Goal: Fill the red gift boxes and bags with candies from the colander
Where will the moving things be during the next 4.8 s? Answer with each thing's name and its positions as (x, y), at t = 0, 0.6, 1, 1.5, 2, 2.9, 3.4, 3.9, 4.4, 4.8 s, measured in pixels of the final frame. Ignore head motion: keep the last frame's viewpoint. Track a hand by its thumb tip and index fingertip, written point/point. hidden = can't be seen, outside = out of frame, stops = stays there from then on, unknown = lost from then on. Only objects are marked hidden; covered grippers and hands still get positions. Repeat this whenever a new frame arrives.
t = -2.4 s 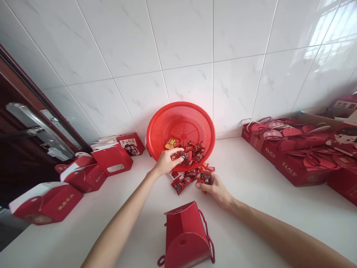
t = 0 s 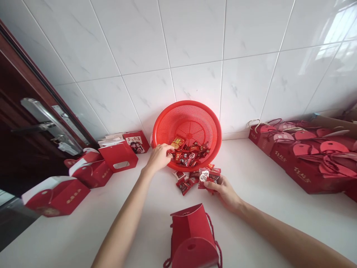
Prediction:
small red and white candy: hidden (172, 150) (180, 150) (191, 176) (188, 163) (187, 150) (187, 144) (186, 148) (189, 157) hidden
left hand: (171, 154)/(177, 151) (172, 149)/(174, 148) (182, 147)/(180, 144) (191, 172)/(196, 176) (186, 159)/(192, 160) (185, 147)/(191, 146) (186, 142)/(185, 140) (184, 148)/(182, 150) (186, 156)/(189, 154) (172, 151)/(179, 149)

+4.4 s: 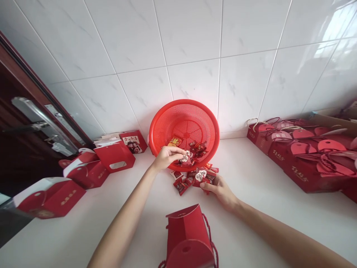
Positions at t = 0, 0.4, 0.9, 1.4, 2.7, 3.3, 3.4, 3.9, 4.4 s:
bunch of red wrapped candies: (205, 178) (205, 179) (204, 178) (204, 179) (205, 168) (209, 167) stops
left hand: (183, 156)/(186, 154) (170, 151)/(177, 149) (197, 154)/(198, 143) (193, 139)/(196, 142) (190, 158)/(192, 159) (188, 173)/(190, 178) (189, 175)/(193, 181) (199, 172)/(201, 163) (198, 177)/(204, 162)
right hand: (199, 184)/(203, 182) (199, 184)/(201, 181) (199, 184)/(201, 182) (199, 184)/(200, 181) (205, 170)/(199, 172) (218, 166)/(208, 165) (217, 167)/(208, 165) (211, 175)/(206, 171) (211, 173)/(207, 170)

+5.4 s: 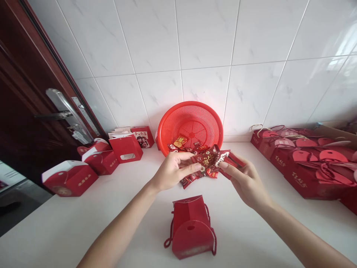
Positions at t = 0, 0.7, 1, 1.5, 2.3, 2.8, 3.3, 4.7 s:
red gift box with cord handles: (192, 227) (194, 229) (196, 220) (209, 194) (207, 207) (202, 197) (201, 195) hidden
bunch of red wrapped candies: (215, 161) (221, 156) (219, 159) (211, 166) (210, 188) (209, 226) (220, 199) (203, 187)
left hand: (204, 166)/(205, 167) (185, 224)/(184, 239) (190, 201)/(197, 204) (205, 185)/(207, 182) (208, 187)/(208, 185) (209, 204)/(217, 175) (201, 208)/(212, 166) unknown
right hand: (219, 161)/(213, 155) (223, 157)/(220, 156) (222, 158)/(222, 161) (215, 166)/(210, 162) (217, 191)/(214, 186) (213, 227)/(212, 219) (222, 191)/(214, 190) (209, 181)/(208, 182)

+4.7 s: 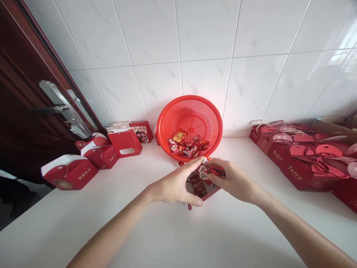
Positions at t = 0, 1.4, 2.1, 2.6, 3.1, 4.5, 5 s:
red gift box with cord handles: hidden (202, 185) (199, 181) (198, 196) (197, 190) stops
right hand: (208, 174)/(207, 175) (209, 172)/(206, 176) (213, 181)/(206, 179) (211, 183)/(206, 178) (206, 194)/(198, 188) (204, 181)/(208, 178) (202, 181)/(215, 182)

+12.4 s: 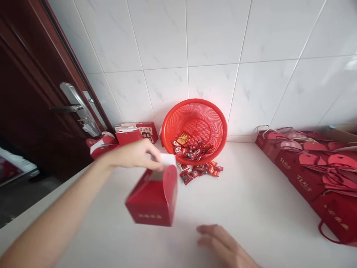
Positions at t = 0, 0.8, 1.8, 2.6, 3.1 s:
red gift box with white lining: (154, 194) (210, 209) (219, 205) (220, 202) (219, 200)
left hand: (163, 170)/(158, 172) (204, 191)/(215, 187) (200, 203)/(214, 178) (183, 157)/(187, 149) (182, 153)/(186, 146)
right hand: outside/(196, 249) (231, 222)/(224, 204) (235, 214)/(236, 205) (233, 214)/(239, 191) (224, 217)/(231, 185)

